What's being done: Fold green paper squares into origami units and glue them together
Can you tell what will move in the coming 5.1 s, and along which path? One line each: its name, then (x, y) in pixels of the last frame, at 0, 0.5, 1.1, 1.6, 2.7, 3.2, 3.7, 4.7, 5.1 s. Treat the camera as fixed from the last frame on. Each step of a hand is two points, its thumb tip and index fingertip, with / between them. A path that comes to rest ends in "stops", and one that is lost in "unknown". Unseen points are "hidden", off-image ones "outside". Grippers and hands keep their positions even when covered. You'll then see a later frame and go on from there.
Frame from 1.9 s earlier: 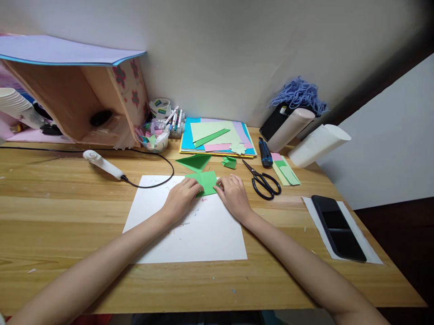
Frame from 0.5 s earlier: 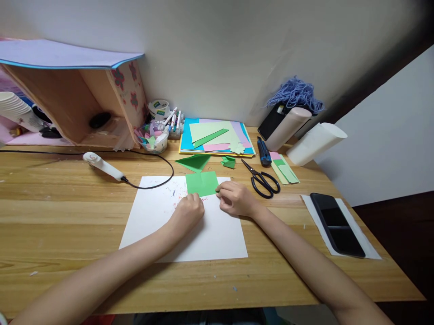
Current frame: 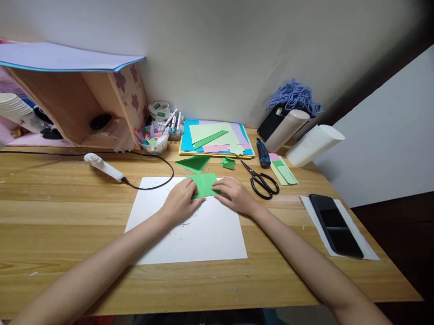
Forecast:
green origami paper: (203, 185) (205, 194) (209, 197) stops
left hand: (204, 198)/(198, 194) (200, 188)/(199, 191) (201, 197)/(208, 194) (200, 198)/(207, 193) (199, 199)/(209, 190) (201, 200)/(210, 190) (200, 200)/(210, 190) (206, 212)/(210, 203) (208, 213)/(209, 205)
right hand: (217, 196)/(212, 190) (220, 186)/(220, 189) (216, 186)/(217, 186) (216, 197)/(208, 194) (213, 198)/(207, 196) (215, 202)/(210, 198) (218, 201)/(215, 200) (218, 201)/(214, 200) (218, 200)/(219, 203)

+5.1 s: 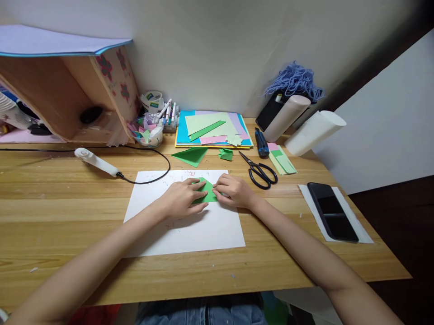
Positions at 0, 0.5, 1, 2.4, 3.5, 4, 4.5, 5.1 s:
left hand: (205, 205)/(206, 198) (205, 200)/(206, 198) (196, 184)/(192, 179) (193, 193)/(199, 190) (202, 204)/(196, 194) (202, 193)/(197, 192) (198, 189)/(202, 187) (202, 192)/(199, 195)
right hand: (216, 192)/(217, 195) (218, 190)/(213, 190) (213, 191)/(206, 188) (214, 192)/(203, 187) (204, 199)/(203, 188) (206, 190)/(207, 181) (215, 188)/(212, 187) (211, 190)/(211, 190)

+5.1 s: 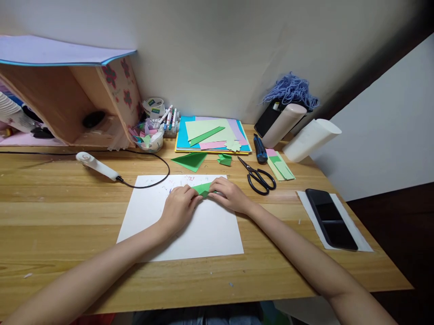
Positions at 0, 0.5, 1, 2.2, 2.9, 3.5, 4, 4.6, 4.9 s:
green origami paper: (203, 190) (202, 192) (202, 192) (204, 193) (203, 194) (204, 194) (205, 197) (204, 201) (205, 201)
left hand: (200, 197)/(198, 200) (201, 200)/(202, 201) (201, 195)/(194, 198) (200, 197)/(205, 190) (200, 201)/(204, 194) stops
right hand: (210, 196)/(209, 196) (209, 200)/(209, 200) (208, 194)/(212, 196) (209, 197)/(209, 193) (214, 202)/(208, 205) (216, 200)/(209, 196) (213, 190)/(207, 188) (212, 193)/(209, 193) (212, 193)/(211, 195)

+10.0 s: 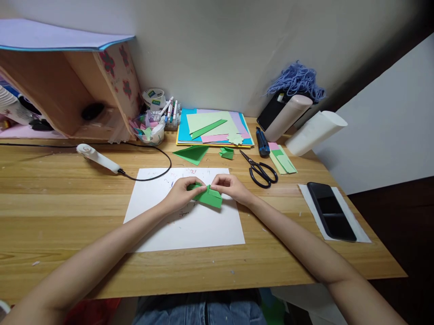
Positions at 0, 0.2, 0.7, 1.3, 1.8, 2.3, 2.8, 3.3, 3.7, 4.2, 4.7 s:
left hand: (206, 187)/(205, 191) (207, 187)/(205, 191) (207, 189)/(204, 194) (205, 183)/(201, 190) (202, 178)/(200, 191) (205, 191)/(203, 194) stops

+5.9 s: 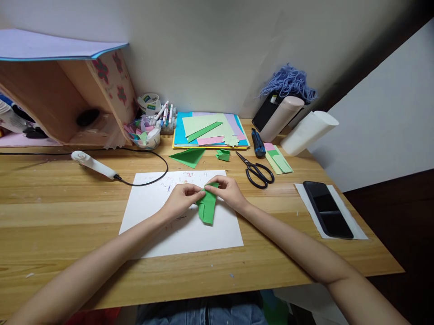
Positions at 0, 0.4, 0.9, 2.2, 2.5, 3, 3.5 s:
left hand: (207, 192)/(206, 195) (202, 186)/(203, 191) (205, 188)/(203, 189) (203, 191)/(200, 180) stops
right hand: (206, 188)/(207, 187) (212, 191)/(201, 187) (210, 185)/(205, 187) (205, 190)/(206, 192) (205, 191)/(207, 193) (205, 191)/(207, 194) (205, 190)/(210, 197)

